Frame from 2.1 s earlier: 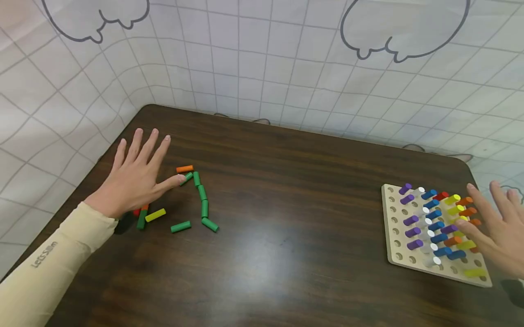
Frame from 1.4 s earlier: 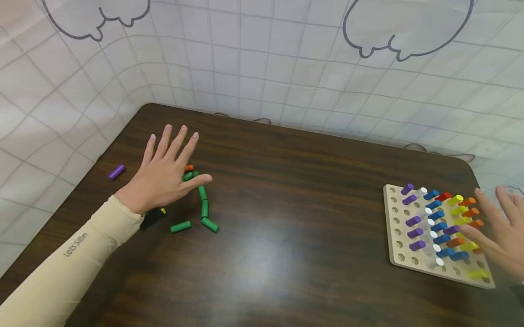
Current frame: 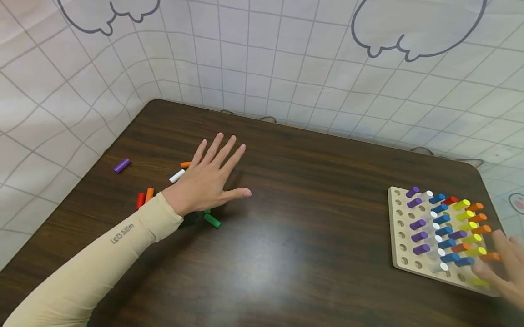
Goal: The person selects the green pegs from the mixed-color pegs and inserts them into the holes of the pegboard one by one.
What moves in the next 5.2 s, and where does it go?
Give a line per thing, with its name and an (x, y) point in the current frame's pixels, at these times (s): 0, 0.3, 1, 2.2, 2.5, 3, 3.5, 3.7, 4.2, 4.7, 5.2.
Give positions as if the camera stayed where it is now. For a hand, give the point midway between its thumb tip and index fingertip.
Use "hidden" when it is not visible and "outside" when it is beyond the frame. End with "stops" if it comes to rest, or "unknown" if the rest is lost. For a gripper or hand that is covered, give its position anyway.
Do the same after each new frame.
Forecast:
wooden pegboard with colored pegs: (441, 238) (441, 238) (441, 238) (424, 234) (420, 233) (409, 234) (392, 230) (385, 227) (369, 223) (351, 218) (337, 216)

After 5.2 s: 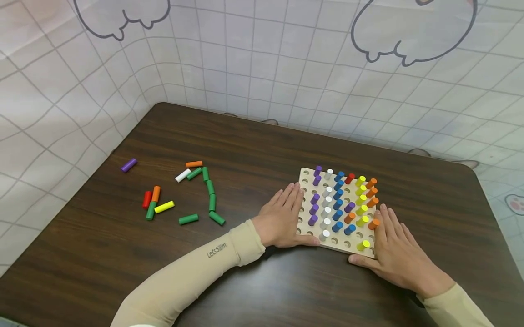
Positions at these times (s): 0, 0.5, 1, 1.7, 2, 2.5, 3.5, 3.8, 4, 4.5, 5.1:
wooden pegboard with colored pegs: (338, 214) (324, 213) (311, 212) stops

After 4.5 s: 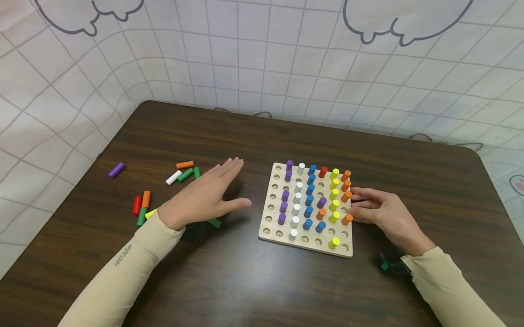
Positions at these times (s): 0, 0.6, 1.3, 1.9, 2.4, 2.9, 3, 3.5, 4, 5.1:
green peg: (185, 174) (185, 174) (185, 174) (185, 174) (188, 175) (187, 178) (188, 179) (189, 178) (193, 173) (218, 162)
green peg: (196, 173) (196, 173) (196, 173) (196, 173) (196, 173) (200, 174) (201, 173) (207, 172) (214, 170) (230, 168)
left hand: (246, 182) (206, 155) (193, 163) (191, 169) (192, 169) (194, 174) (194, 175) (193, 174) (197, 171) (222, 163)

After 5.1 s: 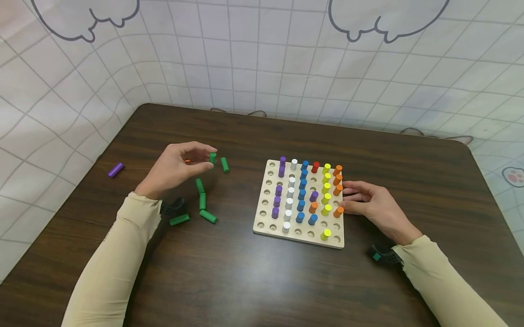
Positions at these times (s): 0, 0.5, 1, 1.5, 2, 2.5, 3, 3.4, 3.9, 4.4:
green peg: (213, 159) (225, 149) (240, 142) (254, 140) (262, 145) (270, 153) (272, 157) (272, 159) stops
green peg: (224, 164) (231, 162) (240, 161) (248, 160) (257, 159) (265, 156) (272, 152) (278, 149) (290, 146) (290, 146)
left hand: (216, 160) (227, 151) (242, 143) (256, 142) (263, 148) (270, 155) (271, 159) (273, 161) (270, 160) (278, 142)

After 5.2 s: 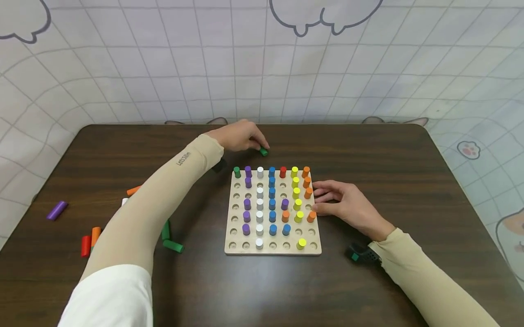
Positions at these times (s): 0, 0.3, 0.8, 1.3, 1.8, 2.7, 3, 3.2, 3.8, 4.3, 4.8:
green peg: (263, 151) (261, 152) (262, 152) (261, 152) (256, 149) (245, 149) (241, 152) (240, 153) (237, 156) (234, 159) (234, 164)
left hand: (264, 150) (262, 151) (262, 154) (262, 154) (257, 151) (246, 153) (242, 155) (241, 155) (238, 159) (235, 163) (235, 167)

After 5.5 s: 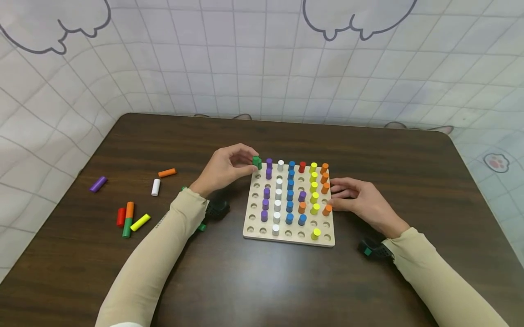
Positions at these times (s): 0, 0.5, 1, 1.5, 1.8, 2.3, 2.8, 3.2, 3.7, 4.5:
green peg: (255, 162) (257, 166) (256, 168) (257, 170) stops

